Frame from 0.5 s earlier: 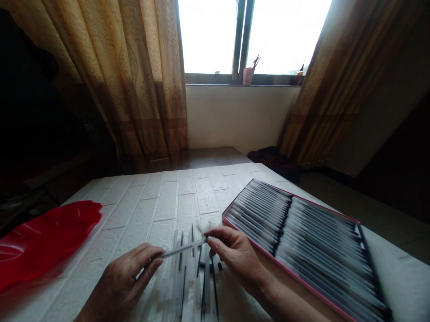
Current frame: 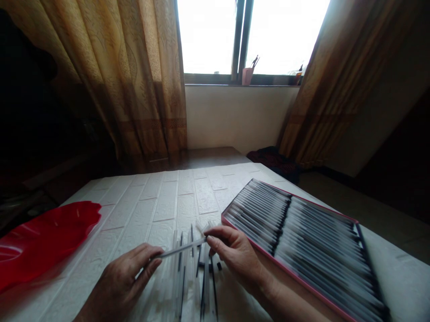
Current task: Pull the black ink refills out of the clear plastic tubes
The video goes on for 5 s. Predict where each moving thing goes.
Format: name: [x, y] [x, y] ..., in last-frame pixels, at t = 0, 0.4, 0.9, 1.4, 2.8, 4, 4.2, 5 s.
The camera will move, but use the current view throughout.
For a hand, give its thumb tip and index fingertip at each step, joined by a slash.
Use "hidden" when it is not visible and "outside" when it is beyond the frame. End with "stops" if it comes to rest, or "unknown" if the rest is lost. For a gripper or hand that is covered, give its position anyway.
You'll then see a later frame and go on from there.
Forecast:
clear plastic pen tube: [177, 250] [177, 251] [177, 250] [177, 251] [178, 250] [159, 241] [166, 243] [166, 243]
left hand: [159, 264]/[163, 255] [160, 264]/[161, 254] [160, 264]/[162, 253] [162, 264]/[163, 252] [157, 265]/[160, 253] [147, 253]/[150, 240] [159, 265]/[161, 259] [162, 265]/[163, 271]
right hand: [202, 238]/[201, 237] [202, 238]/[201, 237] [202, 238]/[201, 236] [203, 238]/[201, 237] [205, 240]/[202, 241] [208, 250]/[203, 258] [207, 260]/[203, 270] [242, 223]/[242, 223]

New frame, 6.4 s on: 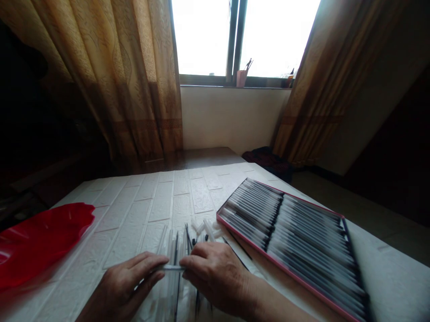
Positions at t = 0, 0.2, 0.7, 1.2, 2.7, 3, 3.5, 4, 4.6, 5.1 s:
clear plastic pen tube: [176, 267] [176, 256] [174, 250] [174, 250] [177, 246] [178, 244] [178, 241] [177, 244] stops
left hand: [162, 275]/[170, 264] [158, 265]/[163, 256] [154, 263]/[156, 251] [152, 265]/[155, 255] [148, 263]/[153, 256] [153, 267]/[153, 246] [148, 260]/[153, 247] [150, 260]/[153, 249] [152, 262]/[155, 248] [149, 262]/[158, 250]
right hand: [184, 273]/[184, 271] [194, 261]/[192, 260] [203, 241]/[199, 246] [203, 241]/[200, 245] [204, 236]/[201, 237] [208, 229]/[204, 234] [208, 231]/[203, 233] [207, 232]/[203, 236] [207, 231]/[204, 238] [206, 234]/[203, 242]

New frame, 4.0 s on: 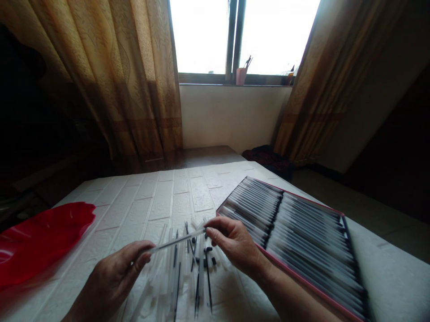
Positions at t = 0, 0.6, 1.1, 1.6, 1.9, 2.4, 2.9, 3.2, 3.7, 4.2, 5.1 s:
clear plastic pen tube: [176, 241] [176, 242] [175, 243] [170, 246] [171, 248] [169, 249] [170, 248] [169, 247] [164, 241] [166, 243] [163, 239]
left hand: [149, 258]/[153, 247] [151, 260]/[154, 246] [148, 260]/[157, 248] [152, 262]/[152, 247] [153, 257]/[156, 256] [152, 262]/[152, 250] [152, 258]/[154, 258] [153, 260]/[152, 250] [146, 251]/[146, 254] [150, 251]/[147, 257] [147, 250]/[147, 250]
right hand: [206, 230]/[202, 234] [206, 229]/[203, 236] [205, 232]/[203, 240] [203, 237]/[200, 245] [202, 239]/[199, 245] [203, 238]/[200, 245] [202, 239]/[199, 243] [203, 238]/[199, 244] [206, 234]/[202, 237] [206, 245]/[203, 244] [225, 207]/[220, 209]

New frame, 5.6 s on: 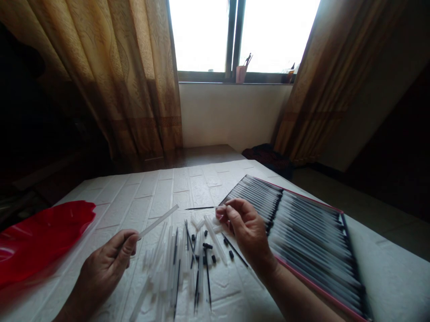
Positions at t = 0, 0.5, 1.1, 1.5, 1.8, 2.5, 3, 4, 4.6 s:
clear plastic pen tube: [155, 224] [159, 229] [171, 246] [161, 247] [151, 262] [163, 274] [165, 274] [168, 267] [168, 269]
black ink refill: [204, 207] [194, 229] stops
left hand: [136, 240]/[136, 244] [139, 244]/[140, 242] [152, 257]/[153, 251] [145, 254]/[145, 246] [148, 264]/[154, 256] [169, 277]/[169, 278] [171, 283]/[171, 274] [165, 276]/[167, 273] [165, 277]/[165, 282]
right hand: [225, 206]/[226, 206] [207, 244]/[204, 249] [200, 235]/[195, 239] [199, 243]/[194, 250] [191, 265]/[188, 269] [184, 280]/[179, 279] [186, 268]/[186, 278] [185, 267]/[187, 269] [184, 268]/[187, 267]

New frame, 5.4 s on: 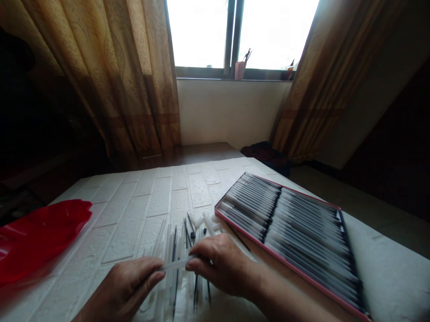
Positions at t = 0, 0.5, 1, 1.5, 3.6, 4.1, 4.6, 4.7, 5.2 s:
clear plastic pen tube: [168, 267] [167, 270] [173, 276] [142, 281] hidden hidden hidden hidden hidden
clear plastic pen tube: hidden hidden hidden hidden hidden hidden [178, 245] [178, 244] [174, 236]
left hand: [163, 275]/[165, 280] [166, 277]/[151, 300] [169, 283]/[169, 286] [154, 283]/[128, 316] unknown
right hand: [182, 269]/[191, 265] [184, 271]/[192, 267] [184, 280]/[196, 275] [191, 264]/[199, 264] [232, 213]/[235, 218] [246, 214]/[248, 214] [194, 245]/[190, 249] [197, 235]/[196, 240] [198, 219]/[199, 221]

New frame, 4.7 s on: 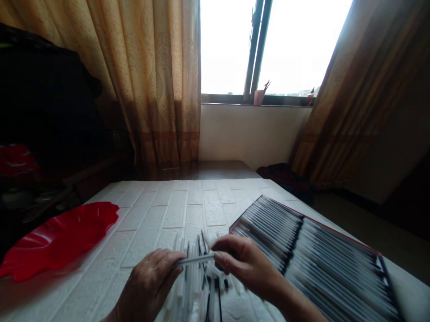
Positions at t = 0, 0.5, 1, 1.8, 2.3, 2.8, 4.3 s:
clear plastic pen tube: [196, 259] [192, 250] [192, 249] [189, 250] [188, 252] stops
left hand: [179, 268]/[184, 258] [174, 264]/[173, 253] [173, 259]/[175, 255] [174, 259]/[175, 258] [176, 261]/[175, 264] [177, 261]/[178, 264] [179, 262]/[178, 256]
right hand: [214, 254]/[212, 259] [216, 237]/[216, 239] [217, 240]/[217, 238] [214, 242]/[215, 243] [217, 243]/[214, 243] stops

